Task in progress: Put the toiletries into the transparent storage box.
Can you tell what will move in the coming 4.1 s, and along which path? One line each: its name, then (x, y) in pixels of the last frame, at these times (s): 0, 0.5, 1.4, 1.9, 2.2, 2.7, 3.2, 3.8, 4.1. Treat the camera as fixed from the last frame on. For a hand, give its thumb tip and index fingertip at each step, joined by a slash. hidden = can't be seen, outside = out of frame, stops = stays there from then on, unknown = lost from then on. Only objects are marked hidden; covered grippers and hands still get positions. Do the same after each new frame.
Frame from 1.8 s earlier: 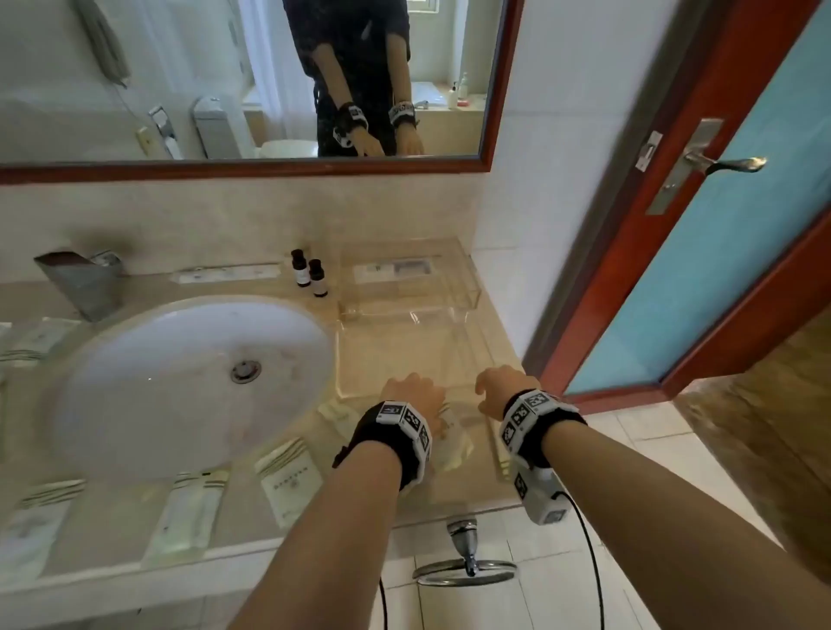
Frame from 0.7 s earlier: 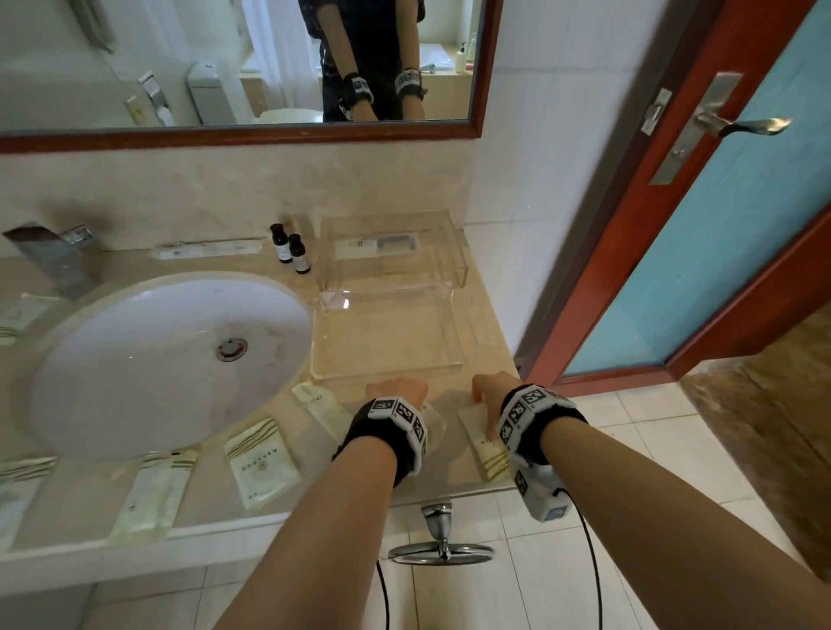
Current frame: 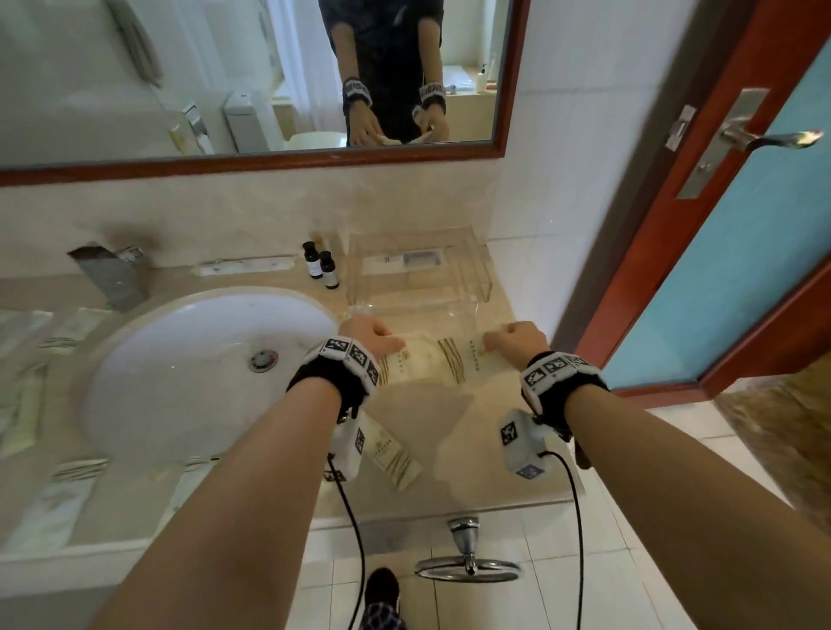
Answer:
small cream striped sachet: (413, 361) (396, 356) (401, 368) (380, 369) stops
cream striped sachet: (470, 356) (447, 348) (439, 365) stops
pale striped toiletry packet: (188, 491) (188, 491) (188, 491) (188, 491) (188, 491) (188, 491) (200, 483) (276, 350) (363, 326)
cream striped toiletry packet: (290, 468) (290, 468) (290, 468) (290, 468) (290, 468) (290, 468) (287, 472) (344, 364) (422, 323)
left hand: (404, 339)/(394, 342) (379, 330)/(387, 336) (406, 379)/(403, 368) (390, 424)/(380, 384) (348, 435)/(335, 393) (220, 502)/(215, 450) (209, 491)/(196, 444) (250, 340)/(271, 332) (332, 314)/(359, 304)
right hand: (485, 341)/(490, 346) (470, 335)/(461, 321) (460, 365)/(443, 359) (441, 392)/(429, 375) (396, 392)/(385, 376) (295, 453)/(299, 435) (283, 468)/(300, 427) (369, 351)/(349, 326) (442, 307)/(419, 295)

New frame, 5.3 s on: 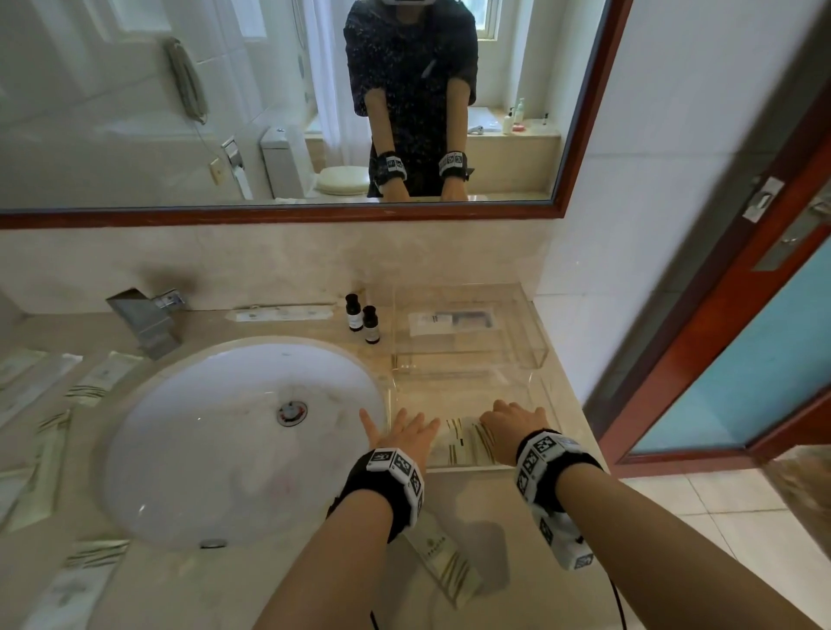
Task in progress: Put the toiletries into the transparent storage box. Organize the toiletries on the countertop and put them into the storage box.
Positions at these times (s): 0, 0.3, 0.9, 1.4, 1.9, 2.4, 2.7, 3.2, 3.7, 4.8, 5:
small dark bottle with white label: (353, 312) (353, 312) (353, 312) (353, 312) (357, 315) (390, 296) (458, 325) (507, 397) (514, 400) hidden hidden
small dark bottle with white label: (371, 325) (371, 325) (371, 325) (371, 325) (371, 324) (413, 302) (484, 334) (527, 391) (533, 397) hidden hidden
left hand: (405, 459)/(435, 412) (410, 438)/(428, 410) (319, 413)/(309, 379) (335, 315)/(339, 294) (349, 309)/(354, 304) (393, 285)/(381, 278) (464, 315)/(445, 306) (512, 382)/(499, 374) (517, 385)/(508, 381) (477, 391)/(464, 358) (435, 393)/(421, 357)
right hand: (497, 440)/(489, 429) (481, 415)/(470, 402) (381, 363)/(376, 358) (365, 315)/(372, 301) (368, 317)/(373, 315) (408, 288)/(418, 291) (479, 319)/(488, 319) (528, 379)/(530, 375) (523, 389)/(532, 380) (466, 341)/(474, 331) (422, 338)/(433, 328)

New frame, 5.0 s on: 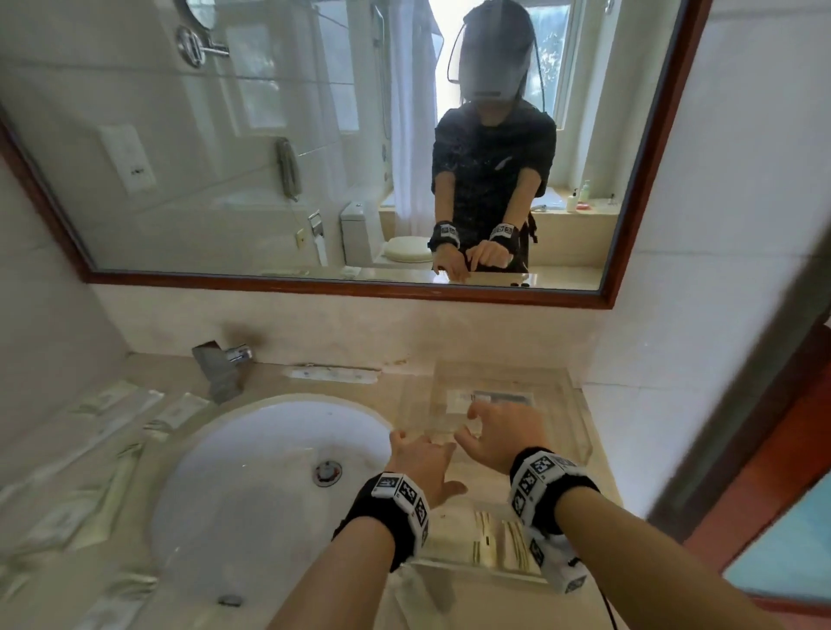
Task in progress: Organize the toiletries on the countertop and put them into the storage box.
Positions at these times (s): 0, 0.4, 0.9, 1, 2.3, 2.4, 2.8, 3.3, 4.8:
whitish striped sachet: (58, 526) (58, 526) (58, 526) (58, 526) (94, 499) (85, 494) (91, 452) (271, 446) (480, 533)
small pale striped sachet: (175, 416) (175, 416) (175, 416) (175, 416) (164, 423) (165, 423) (149, 437) (327, 446) (526, 543)
left hand: (464, 480)/(454, 438) (297, 488)/(282, 460) (67, 519)/(61, 495) (46, 521)/(41, 499) (83, 504)/(78, 493) (75, 499)/(70, 486) (76, 438)/(83, 412) (274, 425)/(263, 422) (456, 508)/(469, 503)
right hand: (454, 421)/(467, 411) (286, 437)/(304, 421) (75, 465)/(108, 447) (67, 470)/(101, 453) (152, 431)/(158, 428) (154, 432)/(157, 426) (157, 434)/(152, 420) (322, 432)/(313, 426) (549, 522)/(541, 523)

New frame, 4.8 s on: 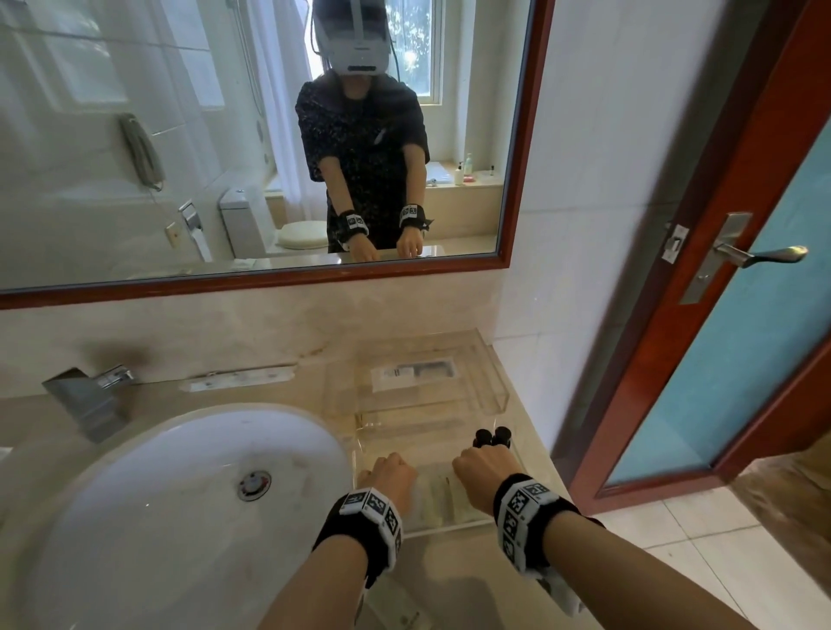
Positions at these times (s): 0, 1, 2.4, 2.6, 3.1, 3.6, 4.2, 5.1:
long cream striped packet: outside outside outside outside outside outside (306, 428) (367, 387)
long narrow cream striped packet: outside outside outside outside outside (19, 533) (368, 410) (403, 443)
left hand: (396, 481)/(407, 474) (110, 579)/(152, 517) outside outside outside outside (295, 415)/(293, 440) (373, 394)/(365, 403)
right hand: (481, 469)/(475, 472) (235, 500)/(212, 496) outside outside outside (44, 532)/(36, 559) (381, 424)/(391, 444) (423, 436)/(421, 434)

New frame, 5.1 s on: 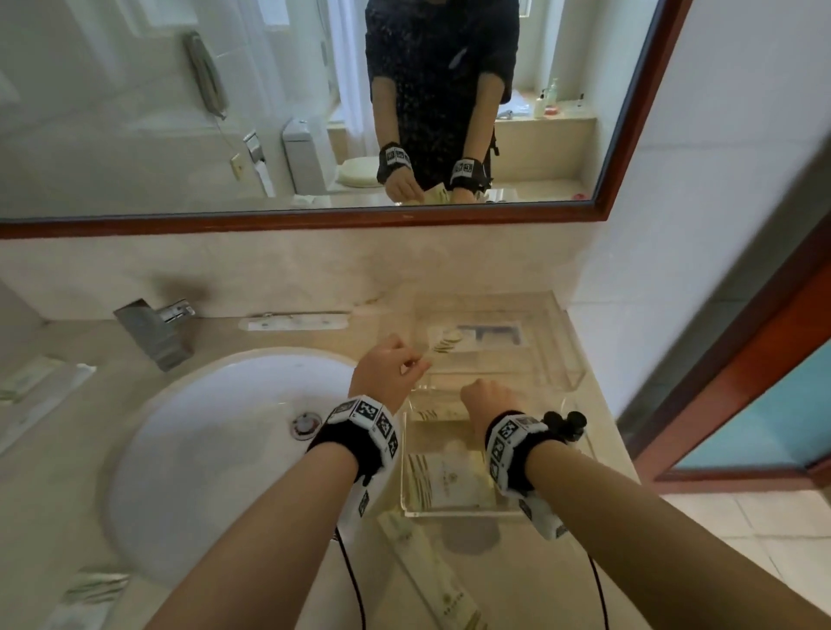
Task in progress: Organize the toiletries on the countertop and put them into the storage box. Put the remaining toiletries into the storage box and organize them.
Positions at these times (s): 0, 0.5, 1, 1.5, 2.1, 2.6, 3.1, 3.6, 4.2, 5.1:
long cream striped packet: (422, 348) (488, 411) (497, 426) (462, 423) stops
long narrow cream striped packet: (457, 412) (504, 427) hidden hidden hidden hidden hidden hidden hidden hidden
small square cream sachet: (26, 379) (26, 379) (26, 379) (26, 379) (26, 379) (26, 379) (26, 379) (25, 383) outside (317, 411)
long white toothbrush packet: (45, 403) (45, 403) (45, 403) (45, 403) (45, 403) (45, 403) (45, 403) (66, 406) (29, 401) (345, 349)
left hand: (429, 358)/(419, 366) (487, 380)/(474, 383) (478, 424)/(471, 417) (409, 399)/(409, 389) (111, 446)/(116, 431) outside outside (19, 393)/(9, 374) outside (306, 391)/(309, 399)
right hand: (479, 407)/(476, 403) (495, 355)/(503, 362) (492, 360)/(495, 370) (437, 352)/(444, 362) (119, 399)/(142, 402) outside (23, 401)/(44, 386) (51, 396)/(81, 363) (14, 396)/(29, 397) (341, 345)/(344, 342)

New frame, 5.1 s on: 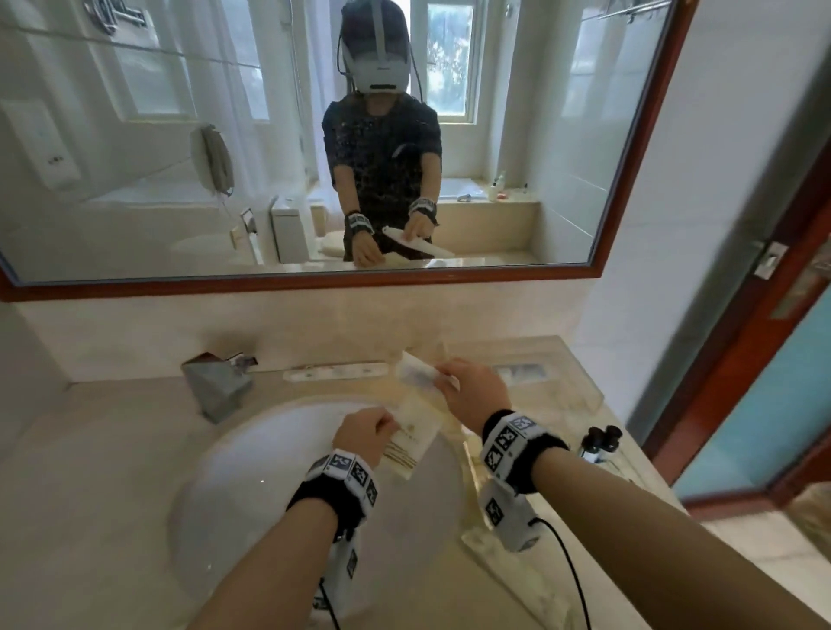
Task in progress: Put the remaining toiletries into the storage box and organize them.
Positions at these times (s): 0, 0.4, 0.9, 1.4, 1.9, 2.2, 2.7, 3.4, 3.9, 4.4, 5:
small square cream sachet: (410, 435) (503, 464) (518, 484) (517, 489) (519, 495) (519, 495) (519, 495) (519, 495) (519, 495) (519, 495) hidden
long white toothbrush packet: (435, 378) (514, 405) (508, 438) (504, 436) (515, 438) (523, 439) (523, 439) (523, 439) (523, 439) hidden hidden
white striped toiletry packet: outside outside outside outside outside outside outside outside (367, 567) (485, 466) (532, 494)
long cream packet with striped end: (517, 578) (517, 578) (517, 578) (517, 578) (517, 578) (517, 578) (517, 578) (479, 589) (430, 554) (514, 414) (512, 435)
left hand: (394, 420)/(392, 428) (482, 440)/(486, 446) (508, 460)/(511, 464) (488, 458)/(499, 443) (430, 490)/(440, 472) (385, 561)/(397, 533) (350, 621)/(368, 585) outside (364, 560)/(343, 536) (457, 459)/(476, 427) (517, 486)/(530, 465)
right hand: (434, 374)/(429, 374) (516, 396)/(511, 401) (520, 426)/(509, 431) (515, 428)/(498, 419) (504, 442)/(495, 444) (501, 518)/(500, 521) (513, 577)/(508, 550) (491, 596)/(488, 565) (437, 551)/(445, 551) (516, 407)/(517, 413) (519, 428)/(514, 432)

